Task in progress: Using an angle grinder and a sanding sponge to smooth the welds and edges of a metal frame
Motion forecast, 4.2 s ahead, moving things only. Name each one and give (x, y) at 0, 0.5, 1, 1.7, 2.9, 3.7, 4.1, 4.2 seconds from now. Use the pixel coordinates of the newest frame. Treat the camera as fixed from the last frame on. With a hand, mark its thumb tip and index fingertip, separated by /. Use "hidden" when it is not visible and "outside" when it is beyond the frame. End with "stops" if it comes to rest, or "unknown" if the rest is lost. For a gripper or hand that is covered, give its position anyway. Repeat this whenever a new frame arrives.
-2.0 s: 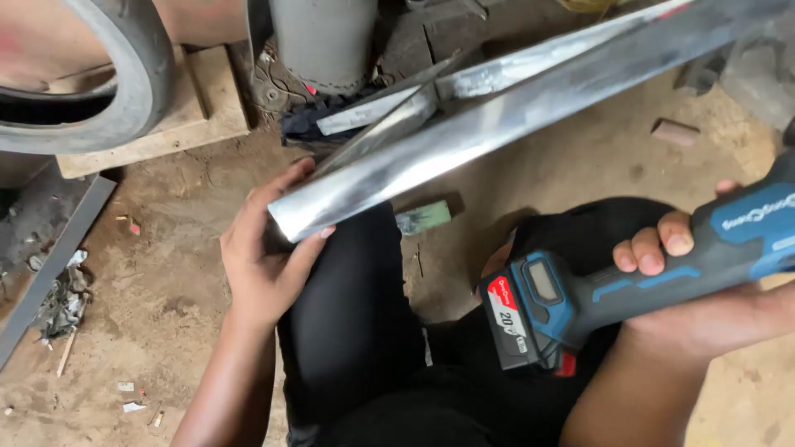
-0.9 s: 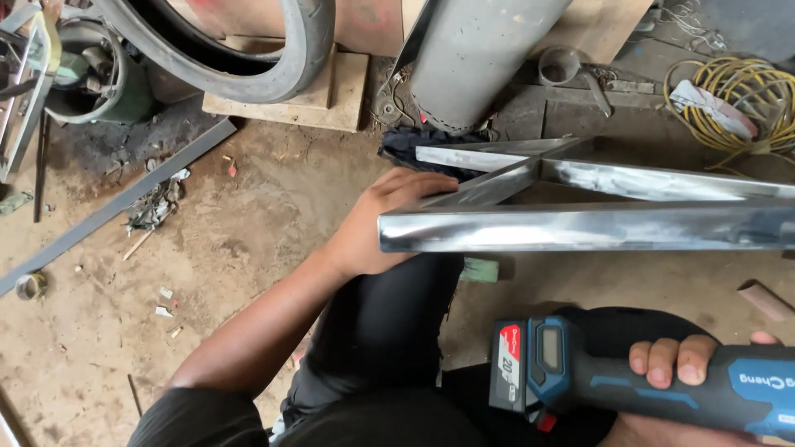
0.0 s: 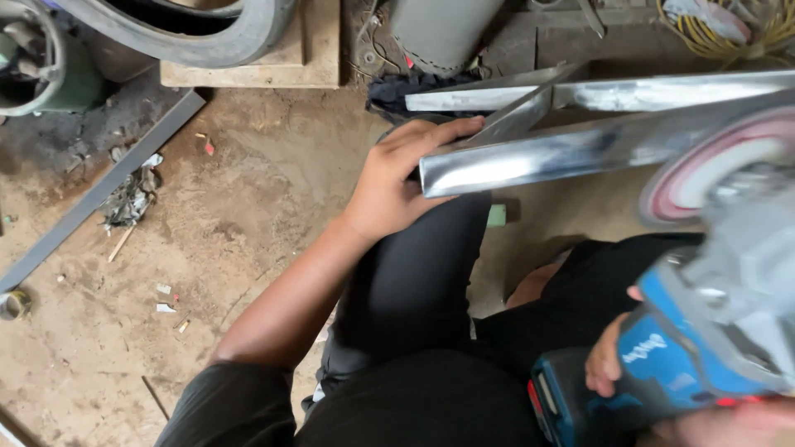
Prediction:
welded steel tube frame: (590, 130) (596, 118) (590, 111) (586, 112) (587, 120) stops
blue cordless angle grinder: (689, 317) (593, 303) (572, 294) (574, 287) (557, 296) (585, 296) (548, 296) (564, 296)
right hand: (753, 360)/(638, 287) (593, 359)/(549, 331) (572, 345)/(534, 316) (573, 343)/(536, 319) (558, 349)/(525, 323) (583, 340)/(533, 349) (544, 347)/(517, 326) (561, 350)/(527, 322)

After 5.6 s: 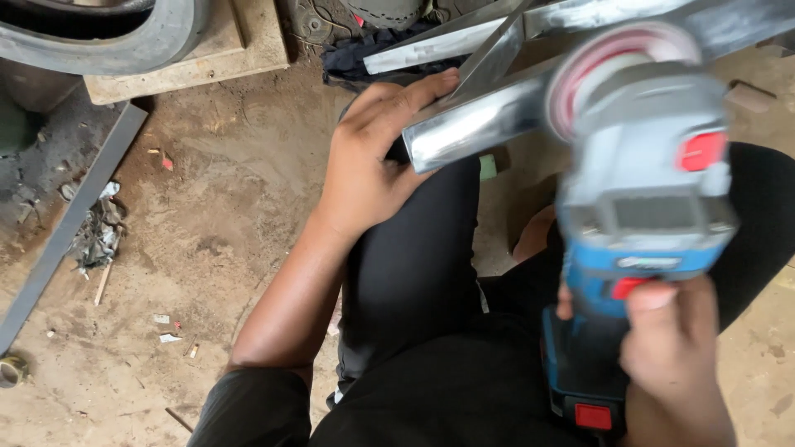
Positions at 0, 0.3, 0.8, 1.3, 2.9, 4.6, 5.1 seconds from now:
welded steel tube frame: (547, 68) hidden hidden hidden hidden (518, 62) (431, 118)
blue cordless angle grinder: (634, 230) (681, 291) (723, 297) (710, 275) (784, 242) (792, 269) (772, 274)
right hand: (650, 287)/(576, 278) (774, 276)/(751, 286) outside outside outside outside outside

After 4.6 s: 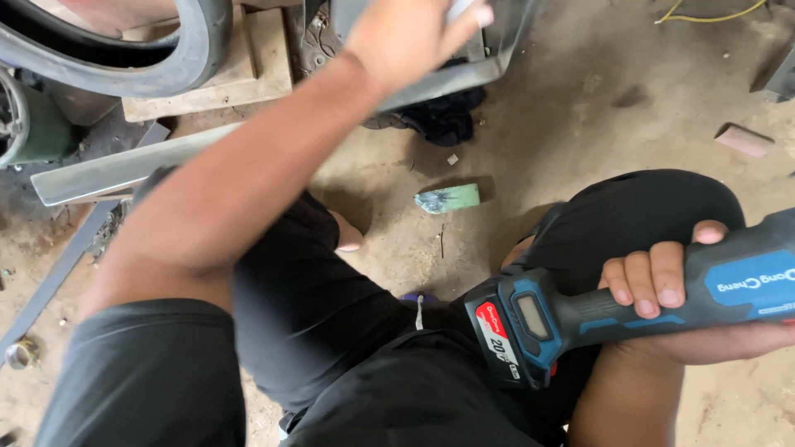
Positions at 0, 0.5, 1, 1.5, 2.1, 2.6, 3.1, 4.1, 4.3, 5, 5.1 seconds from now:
welded steel tube frame: (410, 89) (360, 142) (352, 142) (357, 141) (354, 138) (348, 137) (354, 148) (365, 155) stops
blue cordless angle grinder: (683, 296) (661, 298) (663, 313) (639, 335) (616, 326) (617, 321) (617, 324) (618, 323) (632, 318) (659, 289) (662, 291)
left hand: (484, 14)/(448, 17) (510, 108)/(481, 88) (484, 128)/(466, 96) (331, 168)/(313, 143) (297, 157)/(269, 142) (304, 153)/(272, 130) (297, 175)/(270, 167) (389, 182)/(365, 175) (438, 231)/(439, 208) (465, 221)/(463, 181) (463, 202)/(484, 182)
right hand: outside/(708, 242) (761, 327)/(688, 250) (757, 358)/(707, 265) (728, 331)/(708, 277) (700, 314)/(682, 329) (709, 306)/(684, 247) (708, 310)/(690, 260) (706, 311)/(688, 305) (723, 316)/(693, 259) (758, 332)/(682, 248) (788, 329)/(684, 242)

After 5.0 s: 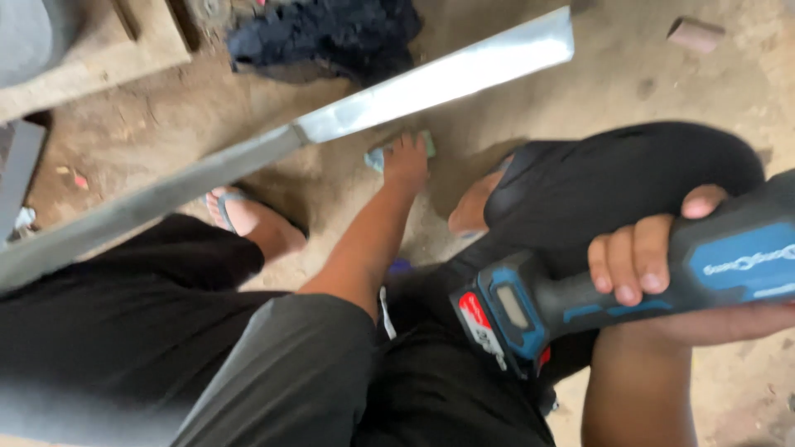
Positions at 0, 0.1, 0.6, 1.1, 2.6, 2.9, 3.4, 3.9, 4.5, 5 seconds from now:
blue cordless angle grinder: (671, 267) (675, 269) (668, 270) (628, 293) (437, 248) (434, 244) (435, 247) (434, 246) (429, 250) (441, 244)
green polishing compound block: (397, 151) (397, 151) (387, 175) hidden (279, 205) (280, 209) stops
left hand: (429, 176)/(419, 133) (423, 158)/(442, 131) (425, 175)/(430, 163) (393, 199)/(384, 173) (332, 227)/(286, 168) (337, 230)/(296, 169) (335, 235)/(301, 171) (336, 236)/(304, 172) (335, 236)/(303, 172) (339, 231)/(298, 176)
right hand: (794, 312)/(695, 215) outside/(698, 209) outside/(682, 214) (725, 275)/(696, 229) (455, 280)/(420, 254) (451, 275)/(419, 249) (453, 275)/(431, 262) (454, 274)/(431, 259) (447, 278)/(423, 261) (457, 269)/(429, 252)

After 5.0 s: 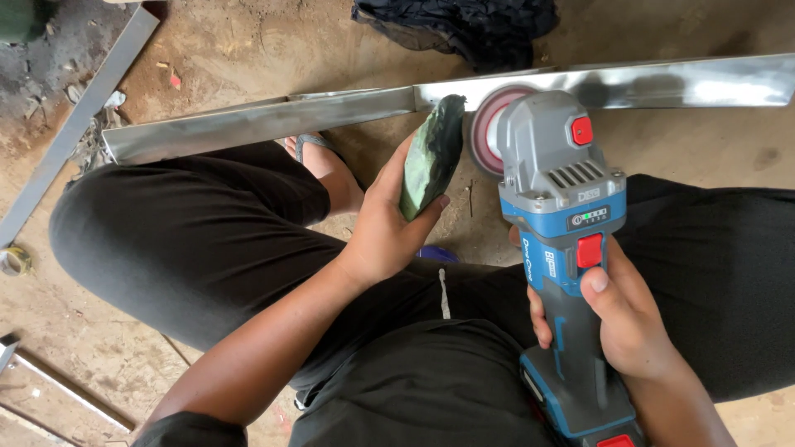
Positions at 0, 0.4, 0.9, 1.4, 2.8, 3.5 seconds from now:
blue cordless angle grinder: (565, 242) (561, 243) (563, 247) (602, 242) (624, 254) (632, 258)
green polishing compound block: (432, 158) (436, 163) (436, 164) (447, 217) (433, 177) (425, 174)
left hand: (443, 198)/(426, 131) (444, 204)/(434, 133) (438, 200)/(440, 129) (443, 249)/(441, 198) (409, 183)/(420, 159) (549, 262)/(543, 258)
right hand: (590, 272)/(538, 247) (585, 273)/(534, 248) (591, 278)/(531, 247) (634, 270)/(565, 273) (664, 294)/(583, 298) (674, 300)/(588, 294)

